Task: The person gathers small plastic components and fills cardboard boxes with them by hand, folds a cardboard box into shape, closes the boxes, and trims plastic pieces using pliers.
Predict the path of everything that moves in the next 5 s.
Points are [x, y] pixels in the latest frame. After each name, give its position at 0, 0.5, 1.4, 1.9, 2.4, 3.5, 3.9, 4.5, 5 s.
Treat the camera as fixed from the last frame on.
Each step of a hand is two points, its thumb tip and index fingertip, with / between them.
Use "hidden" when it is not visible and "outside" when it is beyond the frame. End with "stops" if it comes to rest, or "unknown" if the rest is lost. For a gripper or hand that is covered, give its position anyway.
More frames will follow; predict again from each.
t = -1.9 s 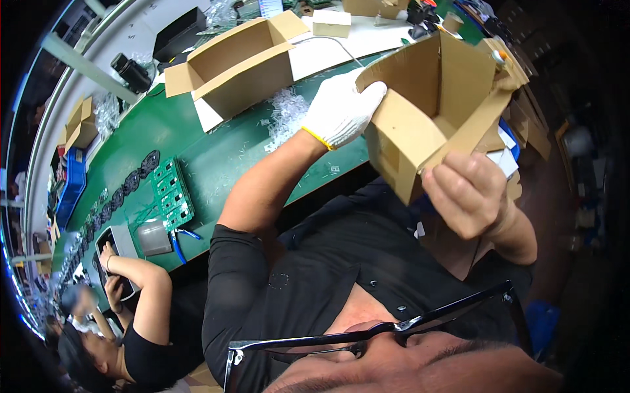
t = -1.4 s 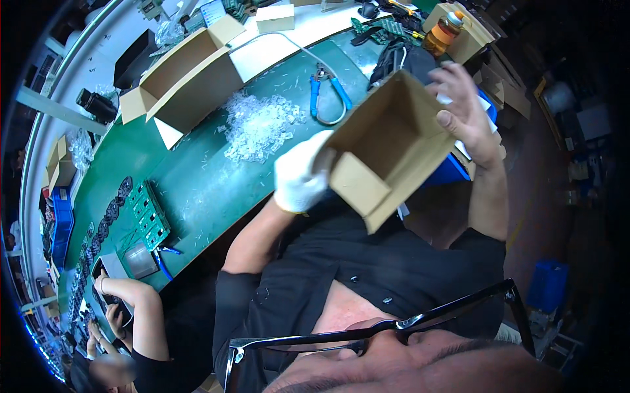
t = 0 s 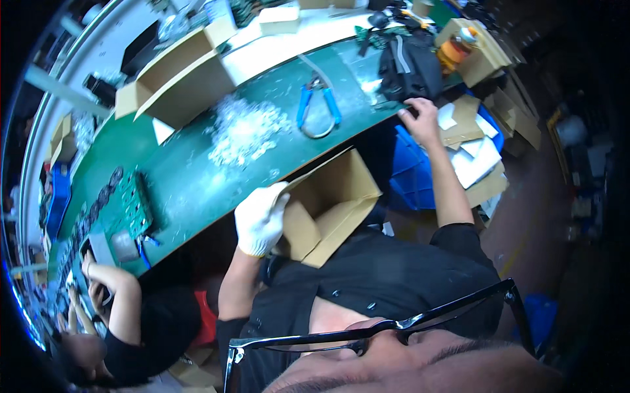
open cardboard box with torn flap: [323, 206] [312, 214] [331, 209] [322, 205] [311, 202] [317, 191] [306, 198] [311, 195] [300, 197]
pile of small clear plastic parts: [244, 131] [244, 131] [244, 131] [244, 131] [244, 131] [244, 131] [250, 128] [262, 128] [271, 135]
left hand: [284, 198]/[283, 187] [257, 200]/[260, 196] [279, 192]/[284, 182] [264, 193]/[272, 195] [275, 208]/[262, 202] [277, 198]/[270, 186] [227, 123]/[216, 120] [290, 172]/[280, 157] [252, 108]/[233, 94]
right hand: [401, 113]/[406, 103] [330, 170]/[326, 164] [357, 188]/[334, 168] [325, 185]/[317, 173] [309, 171]/[305, 165] [327, 158]/[325, 152] [325, 158]/[322, 153] stops

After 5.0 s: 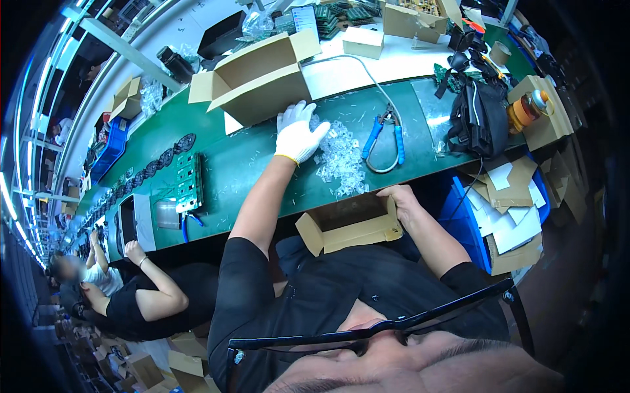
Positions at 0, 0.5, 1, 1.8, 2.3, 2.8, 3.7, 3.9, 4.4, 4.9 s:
open cardboard box with torn flap: [349, 221] [351, 222] [357, 225] [351, 221] [350, 222] [354, 221] [370, 223] [357, 222] stops
pile of small clear plastic parts: [340, 155] [349, 165] [360, 181] [347, 179] [348, 181] [357, 178] hidden hidden hidden [360, 209]
left hand: [327, 126]/[312, 106] [352, 160]/[342, 129] [365, 184]/[362, 163] [348, 152]/[339, 133] [349, 161]/[341, 132] [352, 194]/[352, 158] [360, 242]/[368, 210] [335, 205]/[322, 169] [342, 205]/[338, 179] [337, 198]/[337, 188]

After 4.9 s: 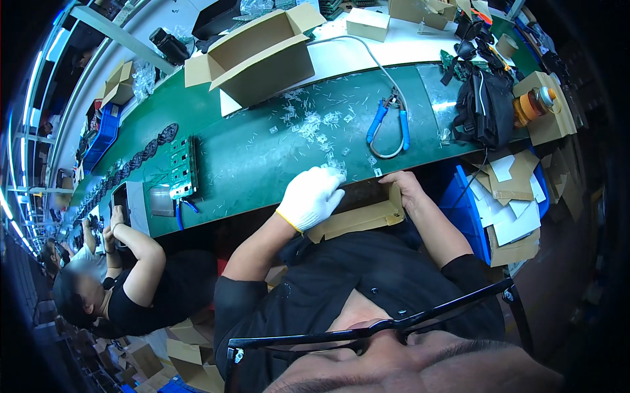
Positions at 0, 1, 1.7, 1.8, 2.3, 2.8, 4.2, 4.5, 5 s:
open cardboard box with torn flap: [358, 208] [349, 209] [351, 208] [351, 209] [350, 208] [350, 208] [369, 208] [370, 216] [351, 208]
left hand: [336, 184]/[337, 173] [320, 147]/[319, 140] [344, 149]/[328, 116] [346, 161]/[333, 127] [350, 163]/[344, 134] [354, 150]/[343, 117] [364, 222]/[362, 192] [378, 207]/[380, 179] [297, 144]/[301, 129]

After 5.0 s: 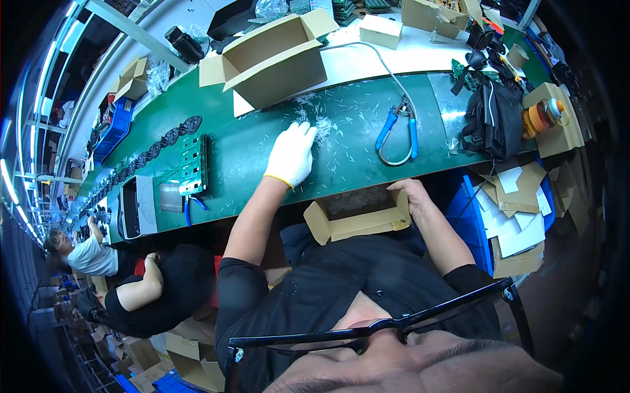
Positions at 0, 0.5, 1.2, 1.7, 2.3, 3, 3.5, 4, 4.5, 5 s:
left hand: [309, 148]/[314, 133] [297, 138]/[303, 116] [324, 183]/[313, 151] [329, 189]/[321, 153] [336, 159]/[322, 125] [334, 147]/[320, 117] [328, 148]/[312, 119] [326, 167]/[313, 137] [338, 182]/[328, 152] [360, 198]/[353, 165]

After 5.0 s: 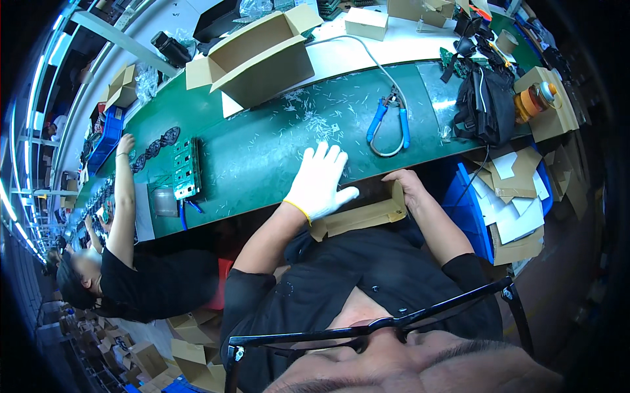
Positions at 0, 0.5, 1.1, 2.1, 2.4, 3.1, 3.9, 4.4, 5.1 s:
open cardboard box with torn flap: [362, 208] [356, 205] [366, 206] [353, 207] [361, 209] [369, 180] [389, 127] [376, 110] [367, 34]
open cardboard box of plastic parts: [258, 59] [258, 59] [258, 59] [258, 59] [258, 59] [258, 59] [258, 61] [194, 62] [171, 79]
pile of small clear plastic parts: hidden hidden hidden [352, 196] [357, 207] [367, 181] [372, 143] [367, 129] hidden
left hand: [354, 192]/[344, 158] [353, 163]/[335, 130] [370, 187]/[361, 149] [322, 226]/[309, 226] [331, 236]/[325, 239] [230, 108]/[245, 105] [265, 101]/[268, 99] [191, 86]/[189, 85] [168, 94]/[164, 84]
right hand: [383, 179]/[380, 171] [384, 178]/[382, 171] [384, 179]/[381, 171] [396, 192]/[388, 181] [408, 198]/[398, 179] [456, 173]/[442, 164] [469, 136]/[453, 116] [453, 106]/[440, 88] [437, 47]/[426, 37]

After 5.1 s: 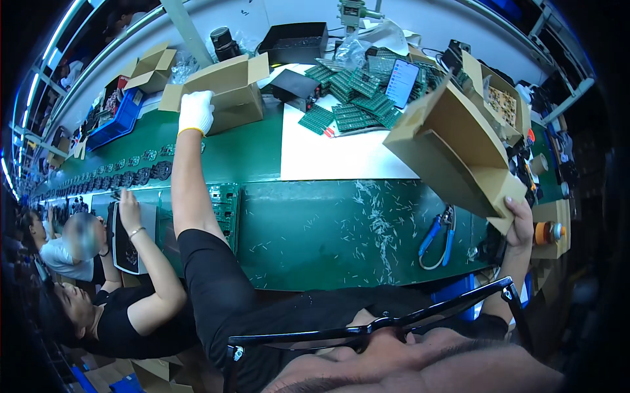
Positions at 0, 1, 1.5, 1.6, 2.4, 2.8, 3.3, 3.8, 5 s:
open cardboard box with torn flap: [455, 152] [388, 243] [392, 229] [362, 214] [255, 215] [242, 199] [242, 191] [261, 171] [250, 197]
left hand: [212, 109]/[211, 96] [333, 284]/[336, 228] [346, 279]/[333, 216] [338, 277]/[320, 225] [249, 281]/[212, 251] [244, 261]/[202, 235] [253, 242]/[203, 231] [269, 219]/[211, 203] [255, 248]/[211, 227]
right hand: [507, 199]/[499, 179] [457, 248]/[444, 231] [467, 204]/[445, 206] [467, 181]/[439, 187] [359, 225]/[347, 190] [340, 232]/[322, 198] [297, 214]/[289, 178] [340, 164]/[336, 148] [335, 126]/[325, 97]

